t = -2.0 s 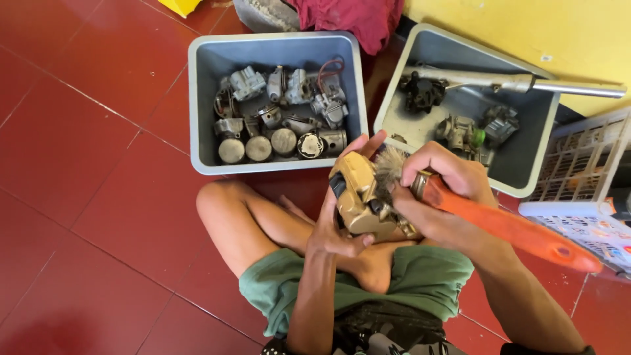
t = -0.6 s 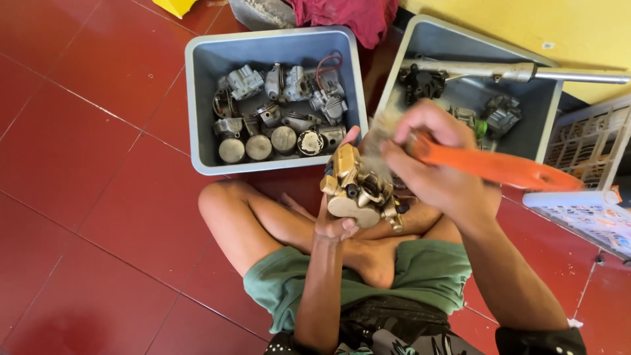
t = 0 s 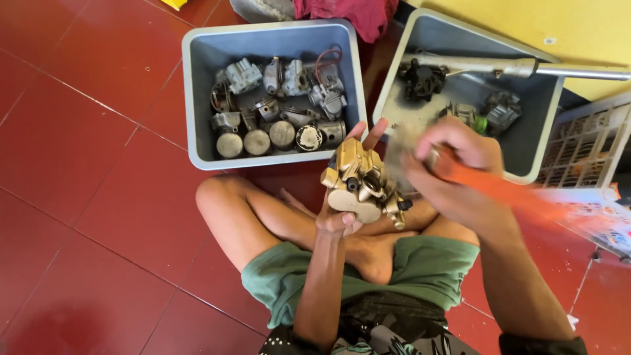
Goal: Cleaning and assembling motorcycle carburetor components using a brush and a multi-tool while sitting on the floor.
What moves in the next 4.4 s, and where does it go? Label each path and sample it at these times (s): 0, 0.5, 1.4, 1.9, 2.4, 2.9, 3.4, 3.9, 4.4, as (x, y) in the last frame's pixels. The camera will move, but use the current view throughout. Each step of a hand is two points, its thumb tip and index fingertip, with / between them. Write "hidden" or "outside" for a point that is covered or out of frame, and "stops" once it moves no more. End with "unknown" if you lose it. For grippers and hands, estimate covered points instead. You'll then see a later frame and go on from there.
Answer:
gold brake caliper: (361, 184) (351, 180) (345, 156) (346, 161) (341, 161) (343, 167) (333, 171) (318, 199) (313, 193)
orange-handled brush: (478, 181) (470, 210) (422, 205) (388, 231) (452, 198) (397, 217) (450, 198) (421, 106) (370, 186)
left hand: (357, 219)/(359, 129) (355, 212)/(354, 125) (309, 162)/(326, 128) (304, 155)/(301, 139) (299, 151)/(306, 131) (302, 162)/(307, 132) (289, 160)/(315, 137) (301, 205)/(319, 165) (293, 197)/(317, 163)
right hand: (402, 170)/(411, 162) (390, 187)/(403, 189) (358, 177)/(367, 172) (349, 202)/(345, 194) (382, 175)/(389, 167) (352, 209)/(351, 200) (402, 194)/(398, 187) (417, 128)/(426, 115) (384, 195)/(383, 189)

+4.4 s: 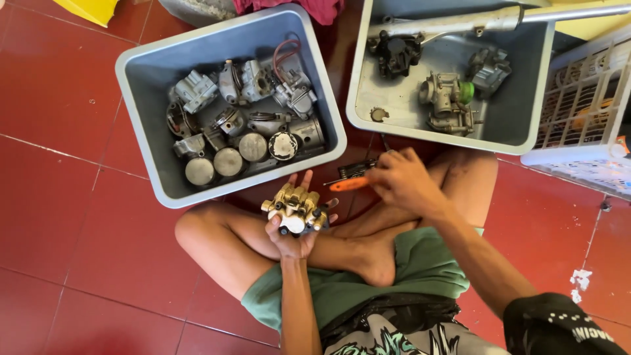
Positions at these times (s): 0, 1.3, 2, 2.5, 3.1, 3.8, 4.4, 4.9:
gold brake caliper: (295, 210) (306, 205) (303, 210) (328, 250) (342, 251) (348, 233) (337, 232) (337, 233)
folding multi-tool: (357, 169) (387, 193) (372, 227) (399, 198) (399, 193) (404, 197) stops
left hand: (274, 222)/(294, 174) (303, 215)/(301, 180) (317, 233)/(296, 179) (337, 268)/(358, 204) (322, 286)/(342, 221) (313, 266)/(324, 231) (331, 256)/(341, 223) (331, 252)/(339, 219)
right hand: (373, 188)/(372, 182) (388, 178)/(371, 169) (382, 203)/(356, 188) (408, 193)/(386, 166) (400, 200)/(400, 159) (409, 178)/(409, 169) (412, 197)/(433, 136) (408, 215)/(408, 170)

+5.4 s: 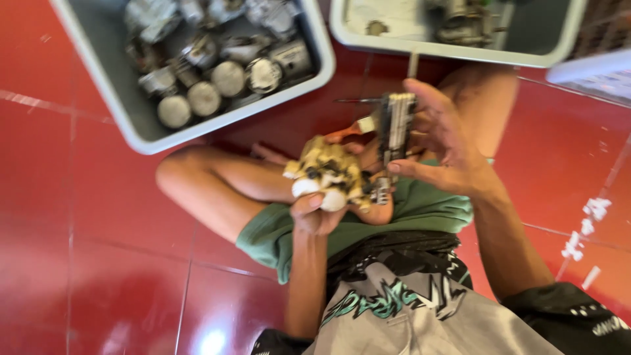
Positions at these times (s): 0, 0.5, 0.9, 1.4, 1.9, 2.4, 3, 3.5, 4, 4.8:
gold brake caliper: (327, 177) (339, 174) (331, 182) (326, 182) (328, 184) (298, 180) (270, 181) (275, 175) (280, 173) (282, 173)
folding multi-tool: (396, 128) (396, 130) (398, 141) (392, 156) (398, 143) (382, 159) (382, 162) (385, 149) (386, 135) (402, 156)
left hand: (324, 198)/(335, 170) (328, 197)/(338, 171) (323, 207)/(341, 149) (321, 197)/(333, 148) (322, 206)/(325, 149) (311, 206)/(301, 160) (287, 198)/(281, 151) (284, 192)/(281, 147) (280, 192)/(280, 147) unknown
right hand: (393, 170)/(408, 87) (394, 192)/(383, 134) (396, 171)/(381, 150) (390, 164)/(386, 146) (397, 147)/(392, 125) (368, 176)/(374, 127) (382, 151)/(383, 122) (391, 129)/(391, 105) (391, 128)/(387, 118) (395, 132)/(403, 147)

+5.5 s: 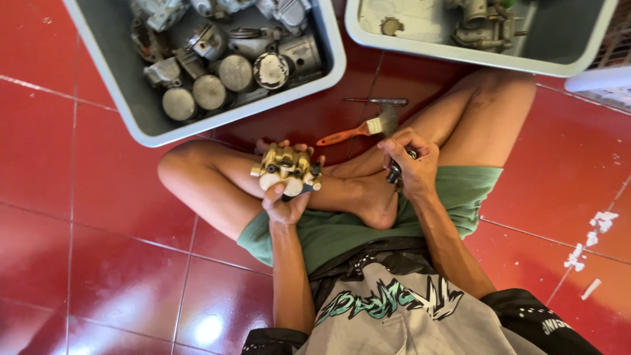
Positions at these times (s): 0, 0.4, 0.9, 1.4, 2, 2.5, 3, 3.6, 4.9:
gold brake caliper: (287, 172) (290, 168) (295, 168) (295, 170) (295, 150) (303, 157) (298, 163) (327, 175) (308, 119)
folding multi-tool: (399, 167) (401, 175) (389, 162) (386, 164) (365, 209) (358, 218) (361, 217) (372, 153) (394, 150)
left hand: (282, 188)/(284, 144) (285, 183)/(287, 141) (291, 180)/(290, 144) (305, 175)/(297, 142) (320, 178)/(282, 123) (333, 187)/(295, 136) (329, 187)/(299, 148) (352, 189)/(325, 160) (346, 181)/(361, 123)
right hand: (386, 140)/(388, 153) (389, 150)/(395, 165) (378, 153)/(376, 145) (370, 155)/(368, 145) (353, 191)/(337, 189) (342, 198)/(328, 200) (347, 194)/(336, 202) (363, 177)/(369, 122) (414, 191)/(438, 159)

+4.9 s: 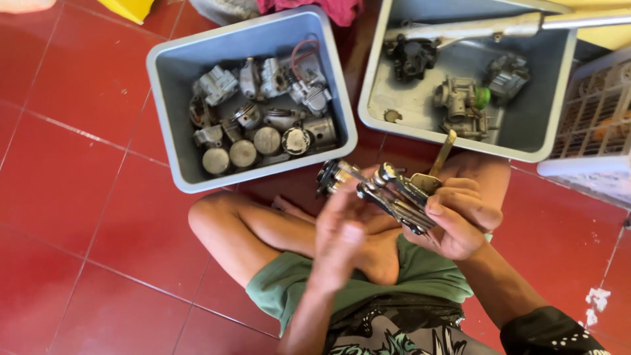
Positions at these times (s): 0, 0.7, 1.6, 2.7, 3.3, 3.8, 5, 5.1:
folding multi-tool: (397, 200) (396, 196) (370, 186) (355, 168) (370, 177) (368, 185) (367, 199) (368, 193)
left hand: (361, 219)/(372, 179) (380, 202)/(379, 192) (373, 198)/(358, 180) (325, 172)/(320, 158) (350, 187)/(340, 167) (356, 190)/(354, 164) (369, 198)/(371, 194) (368, 194)/(370, 189)
right hand: (413, 234)/(431, 210) (429, 198)/(401, 172) (397, 204)/(401, 209) (426, 172)/(435, 157) (421, 180)/(422, 175) (399, 181)/(426, 150) (377, 200)/(379, 184) (374, 197)/(378, 170)

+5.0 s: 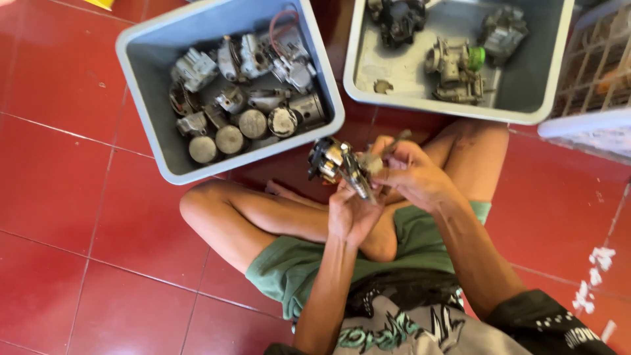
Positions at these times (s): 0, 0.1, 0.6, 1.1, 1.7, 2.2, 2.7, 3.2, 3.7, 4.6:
gold brake caliper: (326, 159) (326, 159) (326, 159) (326, 159) (338, 164) (367, 172) (339, 231) (274, 222) (283, 226) (249, 239)
folding multi-tool: (358, 177) (358, 169) (379, 145) (412, 164) (370, 162) (435, 159) (430, 181) (439, 204) (429, 245) (418, 241)
left hand: (360, 175)/(362, 171) (359, 171)/(360, 166) (362, 154)/(369, 156) (335, 184)/(296, 165) (337, 163)/(322, 143) (356, 217)/(334, 174) (381, 215)/(323, 141) (314, 181)/(333, 149) (302, 199)/(326, 160) (307, 219)/(306, 138)
right hand: (367, 176)/(369, 160) (365, 173)/(367, 145) (367, 186)/(372, 136) (390, 165)/(400, 145) (352, 162)/(361, 159) (405, 168)/(410, 162) (393, 185)/(411, 176) (408, 195)/(409, 189) (425, 236)/(390, 192) (388, 232)/(373, 207)

